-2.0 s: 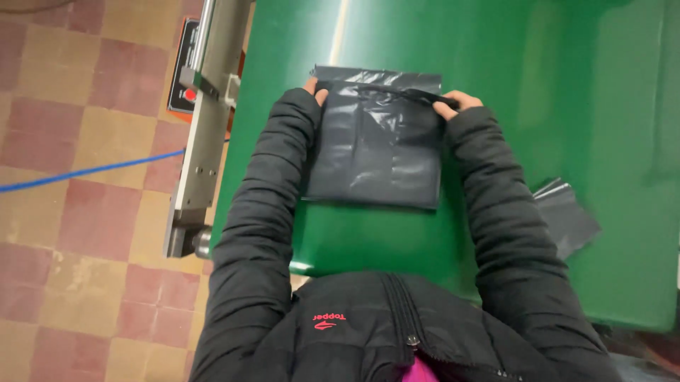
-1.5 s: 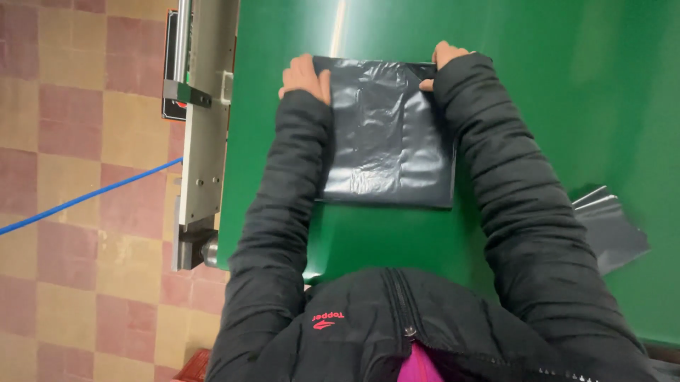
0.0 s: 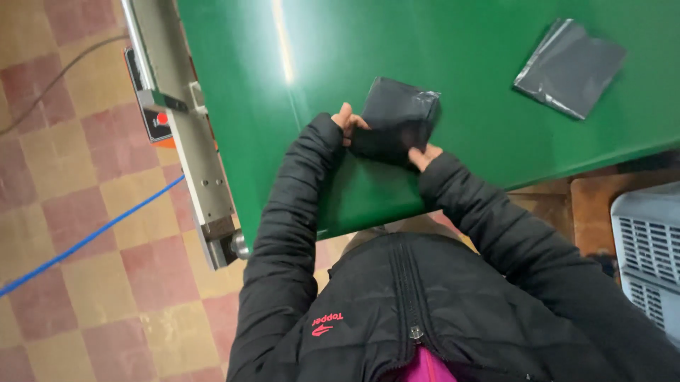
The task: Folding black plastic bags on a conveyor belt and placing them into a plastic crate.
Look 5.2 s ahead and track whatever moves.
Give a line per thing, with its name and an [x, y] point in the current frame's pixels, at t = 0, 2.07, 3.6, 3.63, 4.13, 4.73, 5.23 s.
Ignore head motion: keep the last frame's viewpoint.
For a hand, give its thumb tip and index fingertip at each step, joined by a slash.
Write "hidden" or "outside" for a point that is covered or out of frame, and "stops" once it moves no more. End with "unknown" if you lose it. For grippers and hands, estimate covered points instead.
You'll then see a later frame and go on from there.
black plastic bag: [395, 120] outside outside outside hidden hidden hidden
black plastic bag: [571, 69] outside outside outside hidden hidden hidden
black plastic bag: hidden hidden hidden hidden outside [604, 127] [544, 33]
left hand: [361, 127]/[369, 133] outside outside outside [598, 322]/[611, 316] [511, 198]/[523, 169] [516, 184]/[520, 146]
right hand: [408, 160]/[399, 153] outside outside outside unknown

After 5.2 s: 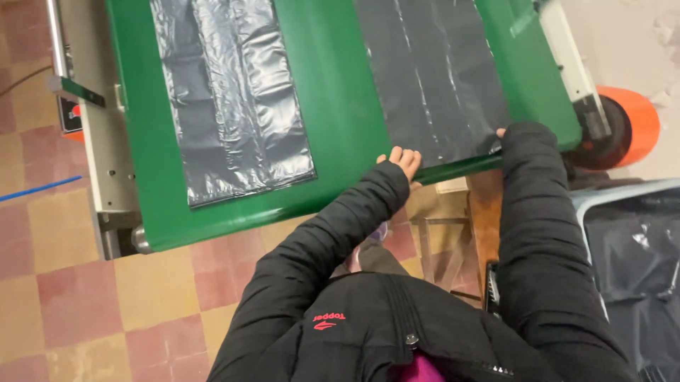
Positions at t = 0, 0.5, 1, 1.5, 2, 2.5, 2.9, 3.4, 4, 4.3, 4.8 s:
black plastic bag: [430, 69] [440, 71] [419, 73] [424, 69] [431, 89] [435, 92] [462, 101] [458, 114] [466, 107] stops
black plastic bag: [232, 90] [232, 90] [232, 90] [232, 90] [232, 90] [232, 90] [232, 90] [232, 90] [242, 103] [239, 95] [289, 107]
left hand: [416, 189]/[416, 155] [410, 176]/[410, 169] [362, 38]/[352, 37] [377, 52]/[361, 48] [327, 93]/[369, 90] [399, 140]/[398, 114] [438, 154]/[437, 149] [435, 99]/[426, 100] [285, 196]/[275, 172] [269, 181]/[264, 168] [215, 112]/[212, 106]
right hand: [498, 130]/[513, 131] [531, 122]/[534, 112] [455, 27]/[445, 39] [428, 49]/[429, 31] [471, 95]/[468, 90] [465, 119]/[464, 115] [424, 148]/[415, 133] [476, 127]/[459, 129] [306, 179]/[294, 149] [288, 171]/[274, 158] [338, 92]/[340, 88]

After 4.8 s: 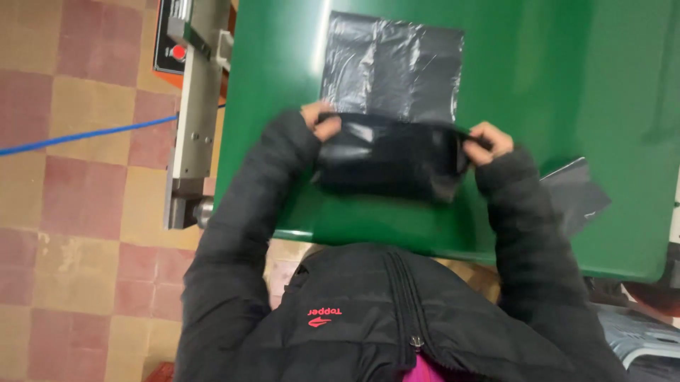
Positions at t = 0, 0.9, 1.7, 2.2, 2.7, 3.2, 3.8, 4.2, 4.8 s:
black plastic bag: [574, 197] [574, 197] [574, 197] [574, 197] [574, 197] [560, 195] [538, 190] [605, 252] outside
black plastic bag: [391, 122] [383, 101] [381, 132] [401, 154] [401, 150] [540, 186] [526, 183] [573, 228] outside
left hand: [337, 126]/[334, 115] [374, 59]/[372, 59] [332, 157]/[336, 139] [377, 144]/[378, 161] [400, 136]/[386, 129] [565, 182]/[552, 171] [573, 183]/[573, 158] [644, 282]/outside outside
right hand: [464, 144]/[467, 141] [431, 48]/[445, 28] [419, 159]/[414, 147] [408, 196]/[404, 182] [426, 169]/[425, 171] [598, 211]/[634, 210] [590, 205]/[632, 200] [675, 312]/outside outside

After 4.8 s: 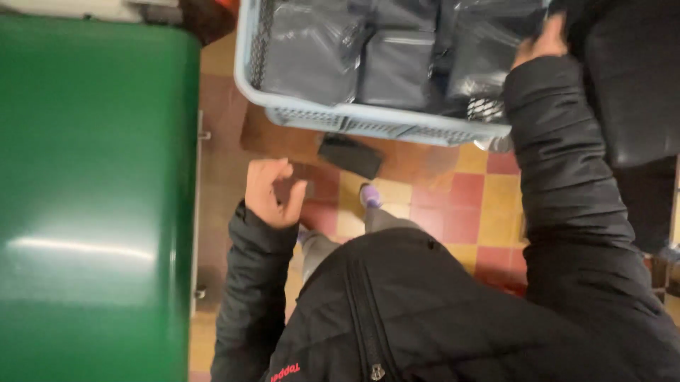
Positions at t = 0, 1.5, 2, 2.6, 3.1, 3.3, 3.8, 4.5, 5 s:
black plastic bag: hidden outside outside outside [5, 381] [17, 351] [12, 345] [45, 362] [95, 321]
left hand: [299, 178]/[285, 158] [214, 331]/[180, 347] [167, 354]/[135, 365] outside outside outside outside/[5, 371] outside [94, 359]/[99, 349]

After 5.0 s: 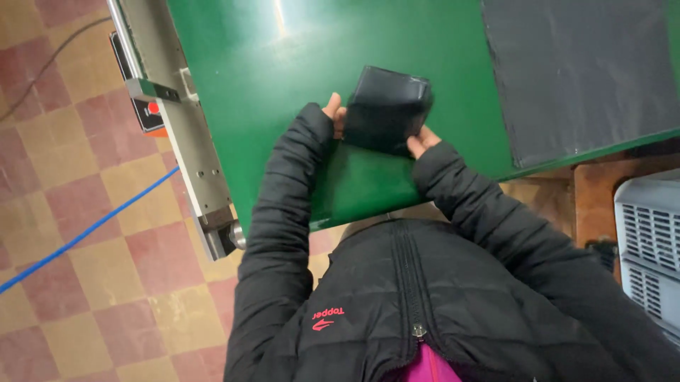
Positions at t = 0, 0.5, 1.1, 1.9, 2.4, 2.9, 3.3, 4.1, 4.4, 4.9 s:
black plastic bag: [388, 111] [371, 111] [375, 107] stops
black plastic bag: [582, 64] [582, 64] [578, 25] outside outside [563, 15] [580, 8] [584, 30] [593, 38] [381, 100]
left hand: [361, 131]/[361, 126] [362, 113]/[344, 108] [552, 164]/[553, 134] outside outside [452, 24]/[465, 19] [513, 84]/[510, 76] [569, 16]/[545, 10] [555, 59]/[537, 49] [354, 92]/[333, 92]
right hand: [407, 141]/[402, 130] [563, 103]/[570, 97] [661, 93]/outside outside outside [614, 29]/[613, 19] [574, 64]/[568, 43] [594, 71]/[584, 62] [584, 56]/[586, 39] [396, 100]/[405, 73]

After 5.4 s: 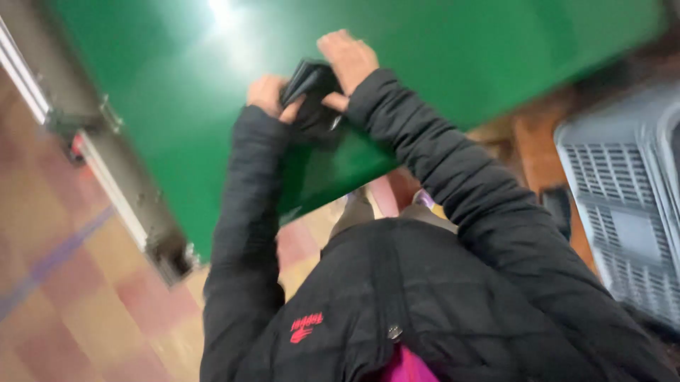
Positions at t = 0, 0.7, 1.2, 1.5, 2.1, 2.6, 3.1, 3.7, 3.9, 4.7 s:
black plastic bag: [316, 104] outside hidden hidden hidden hidden hidden hidden hidden hidden
black plastic bag: [316, 99] outside hidden hidden hidden hidden hidden hidden hidden hidden
black plastic bag: hidden hidden hidden hidden [508, 162] [531, 81] [485, 65] outside outside outside
left hand: [301, 96]/[289, 83] outside [679, 237]/[668, 229] [631, 217]/[632, 205] outside [447, 162]/[449, 144] [440, 173]/[443, 163] outside outside [384, 78]/[372, 53]
right hand: [329, 98]/[326, 38] outside [623, 229]/[629, 224] outside/[674, 218] [641, 347]/[627, 343] [552, 84]/[595, 71] [597, 80]/[583, 69] outside outside [507, 42]/[502, 32]

